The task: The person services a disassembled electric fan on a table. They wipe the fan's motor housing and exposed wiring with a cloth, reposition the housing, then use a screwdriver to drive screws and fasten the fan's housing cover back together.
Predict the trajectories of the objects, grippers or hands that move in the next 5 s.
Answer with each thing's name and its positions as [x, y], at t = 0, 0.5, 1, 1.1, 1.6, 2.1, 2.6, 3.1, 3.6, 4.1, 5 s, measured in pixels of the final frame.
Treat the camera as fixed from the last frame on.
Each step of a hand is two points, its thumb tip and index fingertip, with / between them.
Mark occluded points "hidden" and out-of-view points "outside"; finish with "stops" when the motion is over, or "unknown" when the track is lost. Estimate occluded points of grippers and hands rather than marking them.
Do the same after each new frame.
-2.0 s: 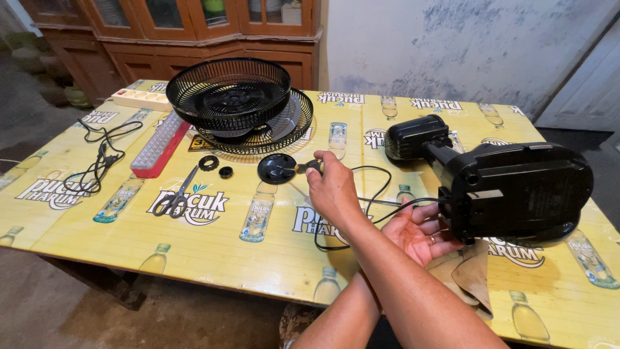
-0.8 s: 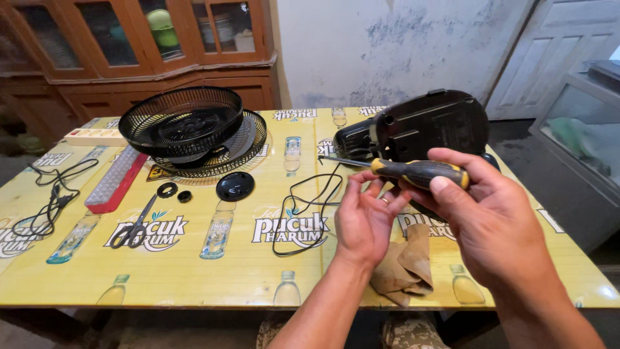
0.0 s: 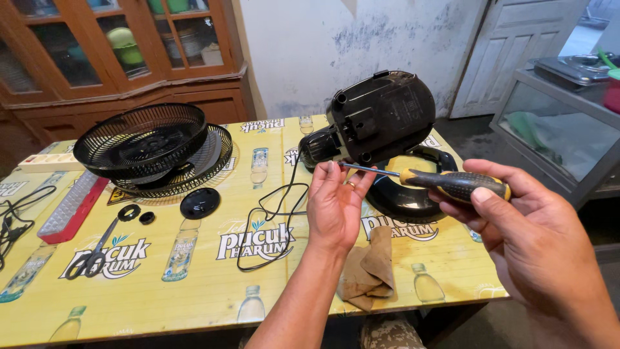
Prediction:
black and yellow screwdriver: [422, 179] [441, 168] [442, 170] [443, 170] [441, 173] [437, 174] [429, 193] [447, 185] [445, 189] [432, 191] [405, 183]
black fan body with motor housing: [382, 126] [381, 135] [383, 144] [383, 145] [383, 147] [383, 151] [382, 156] [383, 156] [391, 161] stops
small screw: [337, 164] [346, 180] [352, 194] [351, 195] [349, 196] [350, 203] [349, 205] [346, 176] [366, 151] [364, 156] hidden
left hand: [331, 163]/[338, 167] [343, 182]/[343, 187] [348, 199]/[348, 203] [349, 198]/[350, 201] [346, 198]/[349, 203] [346, 201]/[351, 204] [344, 206]/[349, 212] [349, 209]/[342, 197] [362, 212]/[351, 201] [364, 213]/[352, 203] [370, 221]/[359, 209]
right hand: [480, 194]/[465, 166] [497, 157]/[482, 132] [490, 155]/[484, 126] [492, 155]/[483, 128] [491, 161]/[479, 126] [487, 169]/[470, 120] [473, 197]/[463, 160] [505, 198]/[505, 164] [475, 223]/[503, 182] [455, 229]/[478, 187] [423, 222]/[424, 175]

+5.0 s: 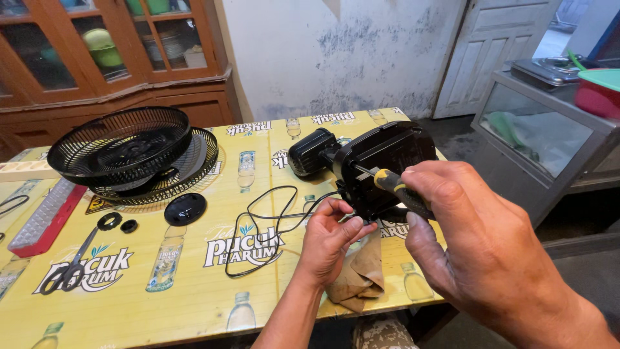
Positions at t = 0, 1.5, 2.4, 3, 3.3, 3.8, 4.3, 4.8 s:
black and yellow screwdriver: [393, 183] [375, 173] [384, 157] [385, 163] [386, 162] [379, 155] [376, 165] [378, 163]
black fan body with motor housing: [378, 163] [353, 158] [362, 165] stops
left hand: [359, 222]/[348, 210] [343, 165]/[329, 162] [342, 149]/[330, 152] [342, 151]/[330, 153] [343, 152]/[330, 153] stops
right hand: [412, 221]/[412, 175] [381, 193]/[395, 148] [394, 167]/[414, 149] [405, 178]/[408, 152] [411, 180]/[407, 147] [398, 172]/[393, 143] [396, 186]/[389, 157] [386, 186]/[383, 156]

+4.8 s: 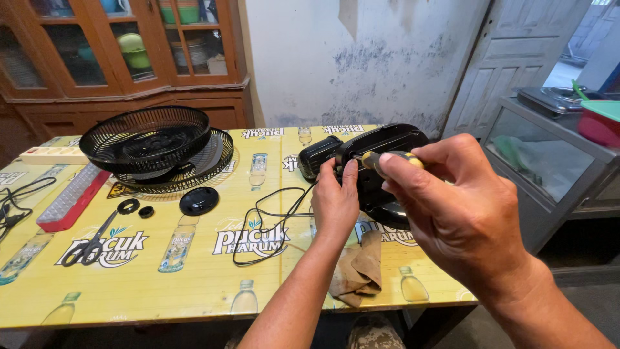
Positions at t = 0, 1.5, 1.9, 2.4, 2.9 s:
black and yellow screwdriver: [380, 161] [386, 173] [390, 175] [405, 164] [416, 157]
black fan body with motor housing: [368, 170] [366, 170] [372, 165] [385, 168] [395, 162]
left hand: [353, 161]/[338, 162] [351, 167]/[337, 164] [361, 169]/[347, 166] [368, 167]/[345, 154] [388, 166]/[351, 140]
right hand: [386, 182]/[384, 154] [388, 200]/[403, 162] [399, 204]/[405, 165] [404, 183]/[423, 145] [422, 175]/[439, 138]

